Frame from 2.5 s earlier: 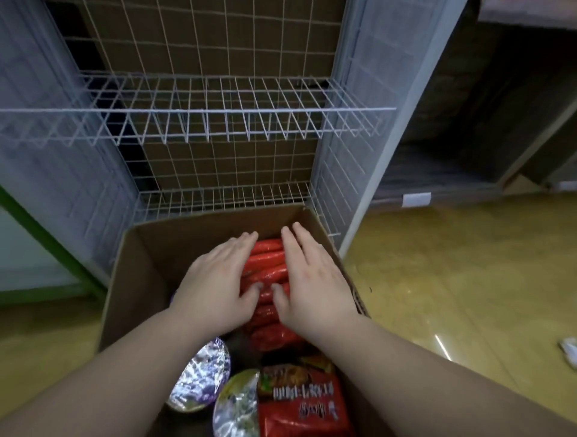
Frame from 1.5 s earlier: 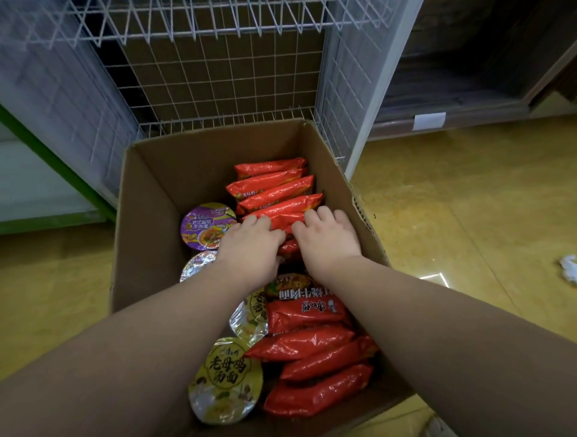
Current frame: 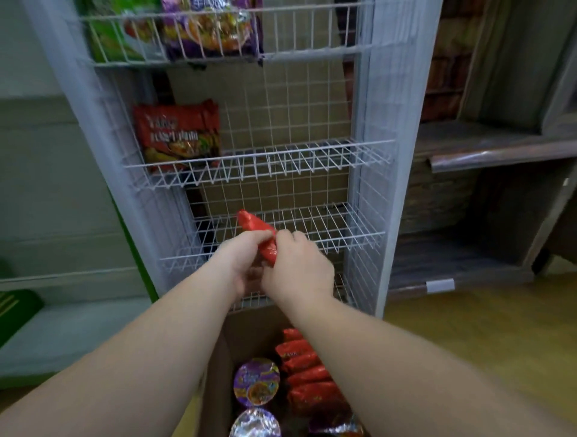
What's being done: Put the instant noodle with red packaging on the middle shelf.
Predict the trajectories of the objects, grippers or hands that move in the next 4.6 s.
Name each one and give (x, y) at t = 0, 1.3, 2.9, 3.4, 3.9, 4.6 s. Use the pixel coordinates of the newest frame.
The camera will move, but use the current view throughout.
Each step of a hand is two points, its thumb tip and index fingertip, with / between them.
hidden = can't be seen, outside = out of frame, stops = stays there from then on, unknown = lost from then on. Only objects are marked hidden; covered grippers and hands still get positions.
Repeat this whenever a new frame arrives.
red instant noodle packet: (260, 234) (220, 151) (167, 128) (161, 126) (163, 126) (147, 142)
left hand: (275, 233)/(276, 246) (171, 82)/(168, 112) (179, 144)/(142, 116) (175, 151)/(167, 150) (176, 144)/(170, 147) (188, 169)/(193, 162)
right hand: (264, 264)/(275, 239) (241, 131)/(244, 143) (180, 123)/(200, 121) unknown

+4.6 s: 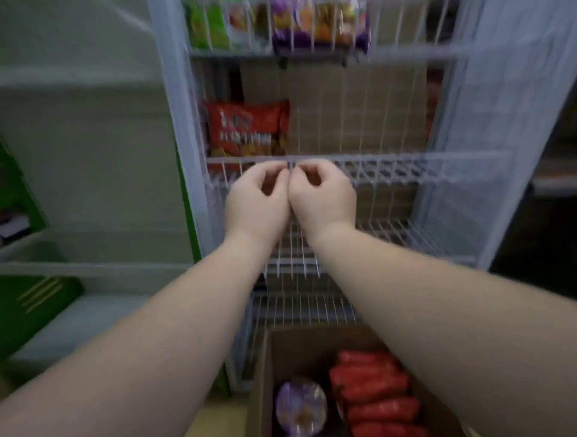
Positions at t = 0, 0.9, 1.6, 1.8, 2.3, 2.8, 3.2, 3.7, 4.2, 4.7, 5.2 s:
red instant noodle packet: hidden outside outside outside outside outside outside outside outside (394, 374) (374, 242)
left hand: (286, 170)/(291, 162) (391, 424)/(394, 419) outside outside outside outside outside outside (380, 421)/(354, 406) (356, 351)/(347, 338) (342, 240)/(337, 216)
right hand: (297, 168)/(291, 168) (398, 423)/(391, 411) outside outside outside outside outside outside (409, 436)/(425, 419) (402, 359)/(406, 352) (376, 245)/(384, 233)

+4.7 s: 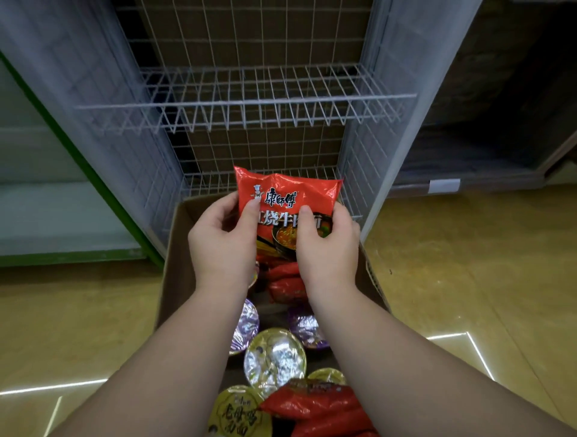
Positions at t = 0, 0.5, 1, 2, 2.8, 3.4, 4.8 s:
red instant noodle packet: (285, 213) outside hidden outside outside outside hidden
left hand: (253, 198)/(245, 187) (191, 9)/outside outside outside outside outside (307, 318)/(290, 271)
right hand: (306, 202)/(316, 197) (260, 30)/(274, 10) outside outside outside outside (312, 312)/(319, 269)

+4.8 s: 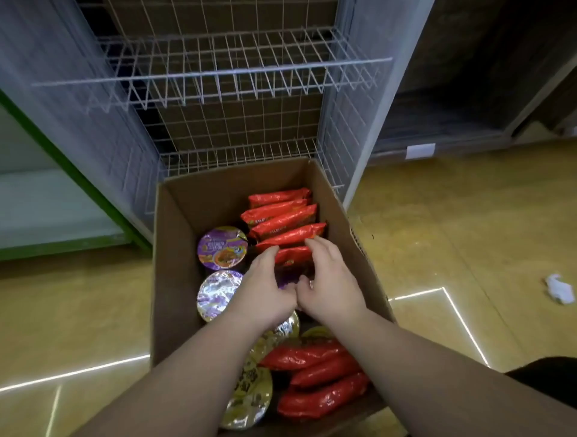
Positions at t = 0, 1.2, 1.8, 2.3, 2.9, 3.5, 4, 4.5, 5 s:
red instant noodle packet: (302, 354) (310, 340) (268, 279) (252, 288) (229, 283) (242, 249) (197, 101) outside hidden
left hand: (298, 283)/(279, 242) (288, 340)/(300, 322) (253, 238)/(240, 247) (242, 285)/(236, 282) (227, 281)/(243, 257) (219, 198)/(195, 193) (161, 112)/(135, 99) outside unknown
right hand: (302, 278)/(307, 238) (291, 321)/(289, 319) (279, 291)/(282, 279) (268, 282)/(279, 257) (254, 281)/(243, 212) (264, 254)/(269, 236) (248, 131)/(264, 110) outside outside

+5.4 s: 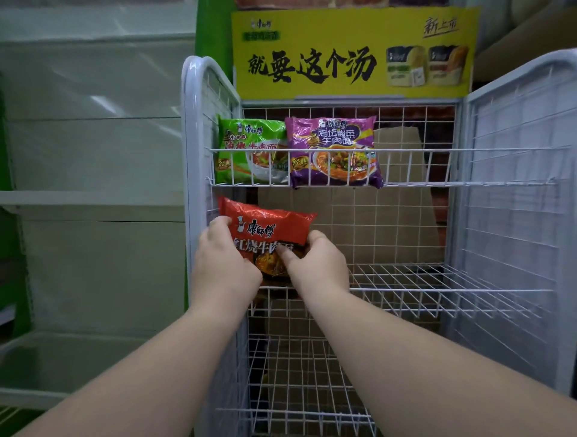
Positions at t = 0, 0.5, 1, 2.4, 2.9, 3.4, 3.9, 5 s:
red instant noodle packet: (266, 239) (257, 259) (255, 262) hidden hidden hidden hidden hidden
left hand: (249, 256)/(230, 218) (254, 278)/(247, 260) (266, 287)/(247, 265) outside outside outside outside outside
right hand: (280, 242)/(294, 239) (271, 270)/(299, 247) (266, 272)/(302, 247) outside outside outside outside outside

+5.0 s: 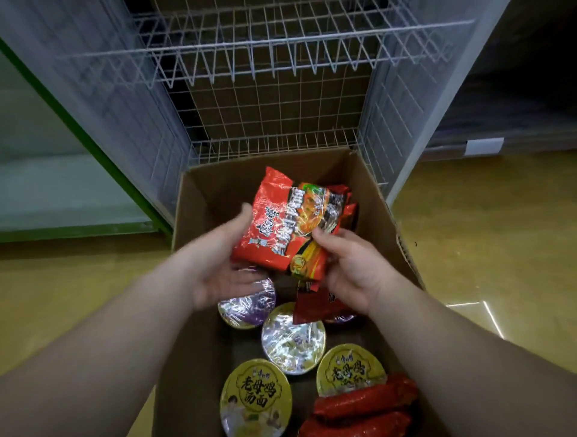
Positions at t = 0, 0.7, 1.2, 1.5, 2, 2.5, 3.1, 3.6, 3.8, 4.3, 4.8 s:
red instant noodle packet: (290, 225) (277, 209) (281, 183) outside hidden hidden outside outside outside outside outside
left hand: (259, 205)/(265, 239) (273, 236)/(266, 217) (254, 183)/(228, 173) (205, 12)/outside unknown
right hand: (309, 231)/(306, 225) (311, 214)/(314, 203) (315, 190)/(314, 180) (332, 22)/(335, 0) unknown

